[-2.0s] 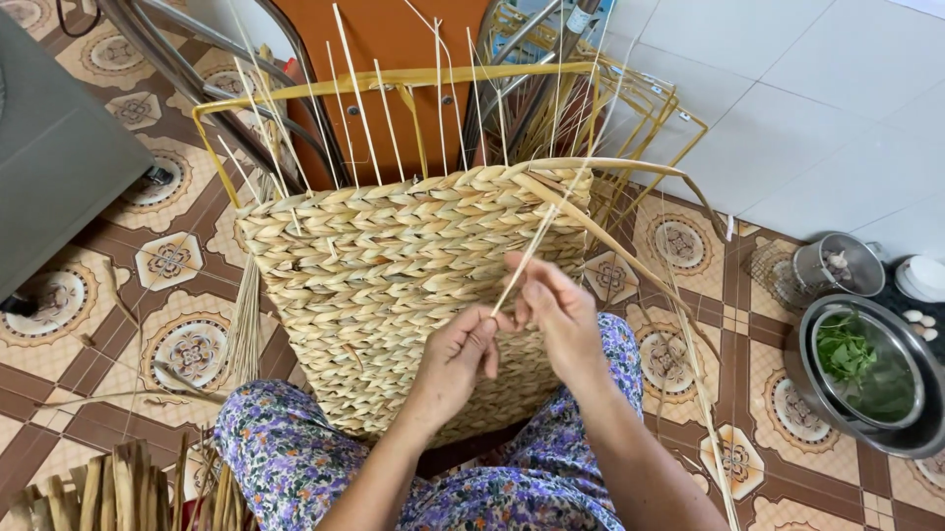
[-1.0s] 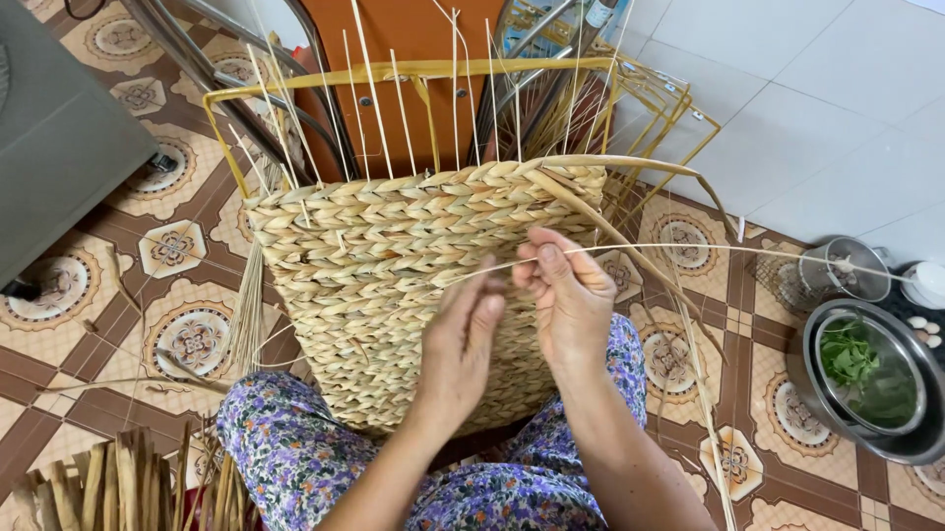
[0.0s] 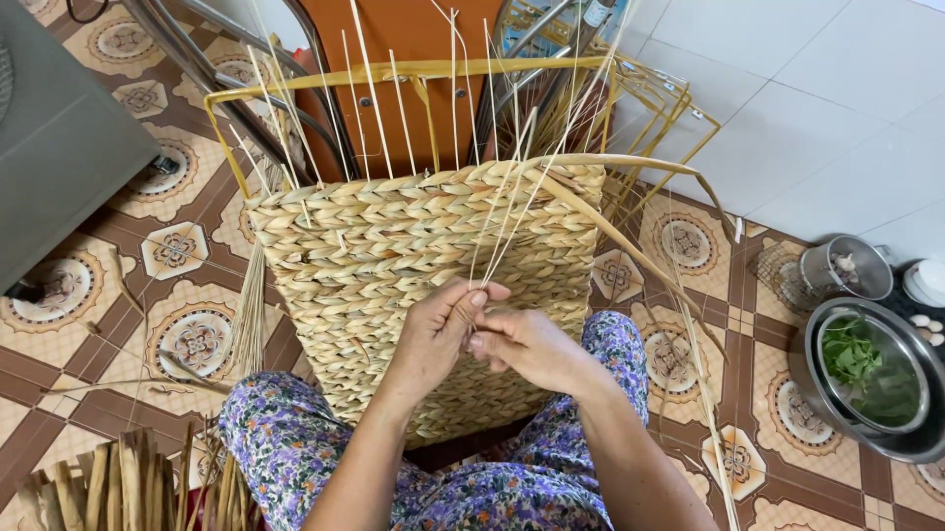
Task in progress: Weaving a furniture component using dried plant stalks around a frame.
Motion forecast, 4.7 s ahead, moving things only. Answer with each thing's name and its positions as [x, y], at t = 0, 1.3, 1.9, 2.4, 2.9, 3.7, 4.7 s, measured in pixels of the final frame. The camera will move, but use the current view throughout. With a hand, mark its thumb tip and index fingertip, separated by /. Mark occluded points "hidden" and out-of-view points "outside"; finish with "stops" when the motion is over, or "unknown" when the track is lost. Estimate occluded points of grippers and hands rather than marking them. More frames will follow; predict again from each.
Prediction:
thin pale reed strips: [495, 243] [483, 258] [468, 254] [472, 271] [490, 293] [513, 314] [474, 285]
black metal scissors: hidden hidden hidden [620, 331] [624, 393] [656, 347] [659, 381]
left hand: [479, 297]/[504, 292] [458, 323]/[470, 322] [447, 320]/[459, 322] [441, 354]/[457, 351] [459, 370]/[475, 364] [478, 380]/[491, 376] [450, 363]/[466, 356]
right hand: [476, 340]/[474, 349] [560, 320]/[553, 315] [539, 314]/[536, 310] [632, 345]/[622, 345] [632, 433]/[603, 365] [654, 374]/[623, 323] [632, 378]/[645, 359]

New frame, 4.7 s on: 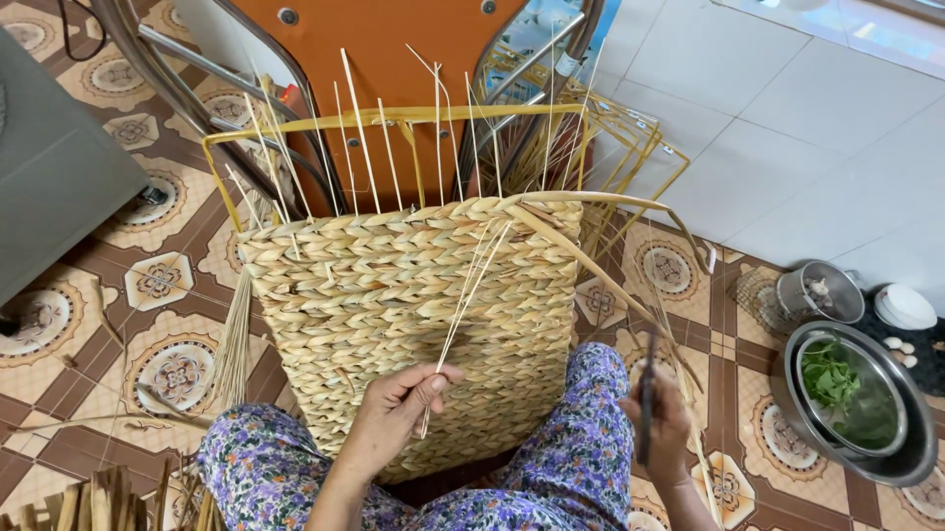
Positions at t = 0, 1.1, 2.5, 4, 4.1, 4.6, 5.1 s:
thin pale reed strips: [465, 305] [448, 281] [578, 234] [533, 135] [534, 133] [507, 126] [536, 122]
dried tan plant stalk: [608, 280] [608, 280] [608, 280] [608, 280] [608, 280] [546, 236] [725, 122]
left hand: [442, 383]/[458, 375] [447, 358]/[461, 347] [519, 326]/[532, 321] [523, 190]/[512, 169] [521, 194]/[518, 192] [524, 191]/[517, 183] [539, 201]/[526, 200]
right hand: [621, 396]/[633, 377] [531, 311]/[530, 304] [561, 244]/[552, 246] [522, 166]/[518, 165] [524, 167]/[520, 166] [536, 246]/[541, 226] [566, 196]/[568, 187]

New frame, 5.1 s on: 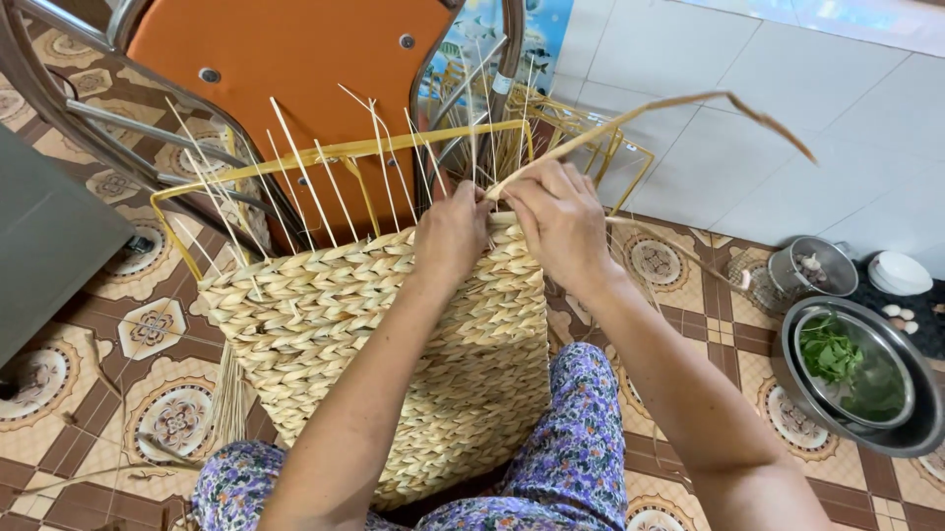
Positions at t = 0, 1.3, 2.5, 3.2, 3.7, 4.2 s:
dried tan plant stalk: [642, 109] [662, 219] [668, 249] [632, 209] [660, 214] [661, 220]
dried tan plant stalk: [650, 232] [548, 257] [594, 297] [542, 244] [636, 62] [461, 52]
left hand: [493, 205]/[481, 205] [499, 206]/[492, 174] [509, 198]/[514, 205] [523, 184]/[517, 182] [539, 208]/[518, 203] [521, 184]/[515, 189]
right hand: [510, 198]/[511, 189] [535, 200]/[555, 198] [543, 204]/[550, 175] [538, 267]/[548, 254] [541, 163]/[546, 149] [555, 153]/[547, 128]

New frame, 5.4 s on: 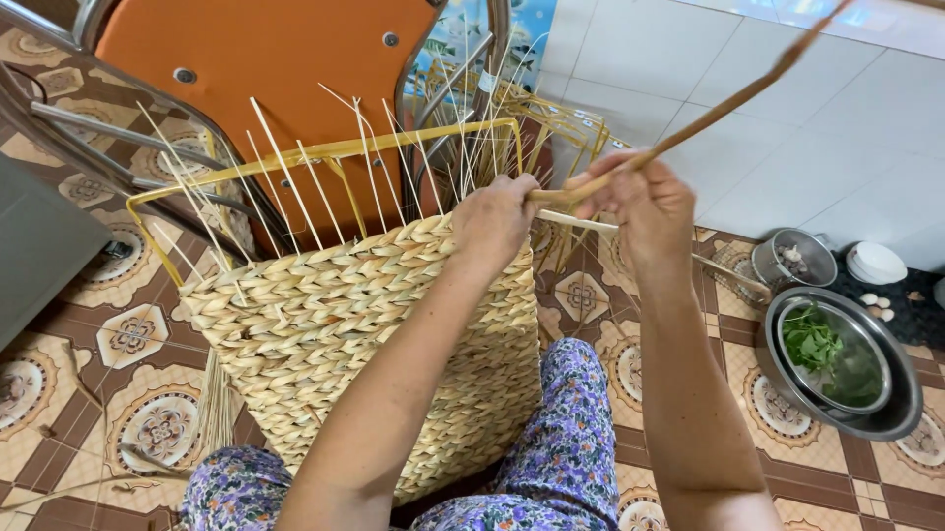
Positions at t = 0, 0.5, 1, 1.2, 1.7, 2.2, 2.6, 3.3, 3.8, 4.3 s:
dried tan plant stalk: [694, 257] [659, 219] [672, 346] [666, 325] [515, 140] [515, 289] [496, 320] [507, 337] [504, 216] [500, 78]
dried tan plant stalk: [701, 124] [390, 64] [651, 284] [708, 268] [723, 166] [427, 153] [525, 73] [338, 251] [301, 243] hidden
left hand: [552, 205]/[536, 196] [529, 169]/[528, 187] [499, 180]/[487, 163] [505, 159]/[495, 167] [510, 241]/[521, 236] [505, 321]/[517, 333] [508, 178]/[502, 175] [461, 203]/[451, 199] [449, 218]/[450, 212] [478, 186]/[468, 198]
right hand: [651, 144]/[624, 157] [536, 196]/[536, 191] [528, 207]/[517, 182] [524, 208]/[528, 172] [532, 208]/[532, 174] [511, 194]/[502, 173] [520, 175]/[515, 166] [510, 182]/[508, 176] [482, 207]/[475, 177] [501, 182]/[497, 172]

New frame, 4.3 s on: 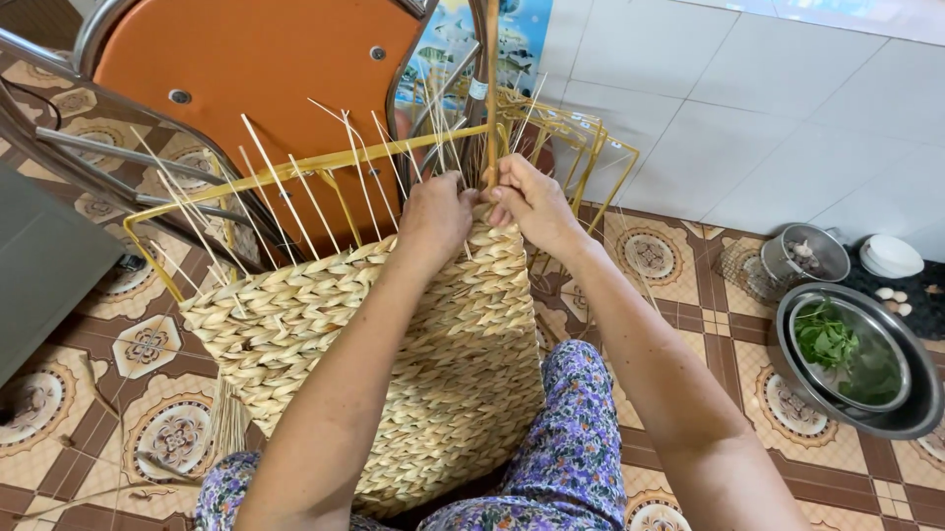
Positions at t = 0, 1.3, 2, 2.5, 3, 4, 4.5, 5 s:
dried tan plant stalk: [492, 89] [296, 206] [332, 294] [318, 267] [302, 237] [297, 291] [304, 279] [304, 279]
dried tan plant stalk: hidden hidden [370, 92] [322, 276] [283, 296] [417, 247] [365, 304] [367, 313]
left hand: [474, 194]/[464, 206] [470, 218]/[451, 202] [463, 223]/[461, 213] [432, 231]/[417, 223] [419, 223]/[412, 208] [389, 236]/[373, 240] [201, 422]/[199, 408] [268, 437]/[290, 413]
right hand: [496, 189]/[492, 179] [460, 211]/[460, 195] [464, 194]/[458, 188] [455, 199]/[460, 194] [440, 217]/[436, 202] [441, 205]/[441, 199] [444, 201]/[443, 196] [441, 207]/[439, 202]

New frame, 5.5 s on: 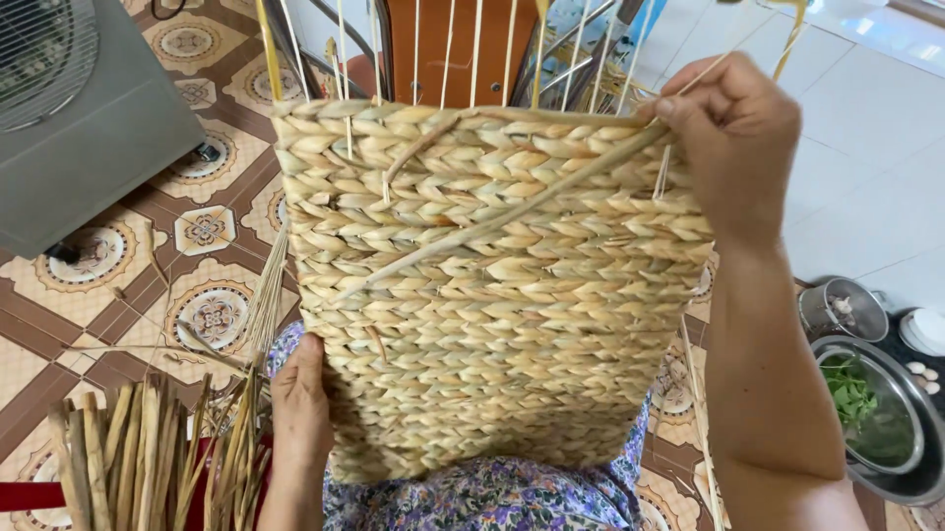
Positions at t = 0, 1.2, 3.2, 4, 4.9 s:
woven panel on yellow wire frame: [487, 243] [456, 278] [443, 276] [455, 263] [454, 265]
thin pale reed strips: [682, 74] [580, 81] stops
dried tan plant stalk: [418, 145] [444, 162] [397, 171] [380, 147] [374, 166]
dried tan plant stalk: [502, 217] [476, 226] [443, 242] [495, 210] [531, 150]
long pale dried plant stalk: hidden hidden hidden [331, 223] [340, 193]
left hand: [312, 336]/[346, 336] [434, 173]/[403, 132] [198, 184]/[196, 149] [546, 142]/[543, 131] [516, 163]/[515, 154]
right hand: [675, 89]/[670, 92] [556, 128]/[556, 126] [540, 131]/[542, 128] [561, 155]/[568, 150] [566, 126]/[560, 122]

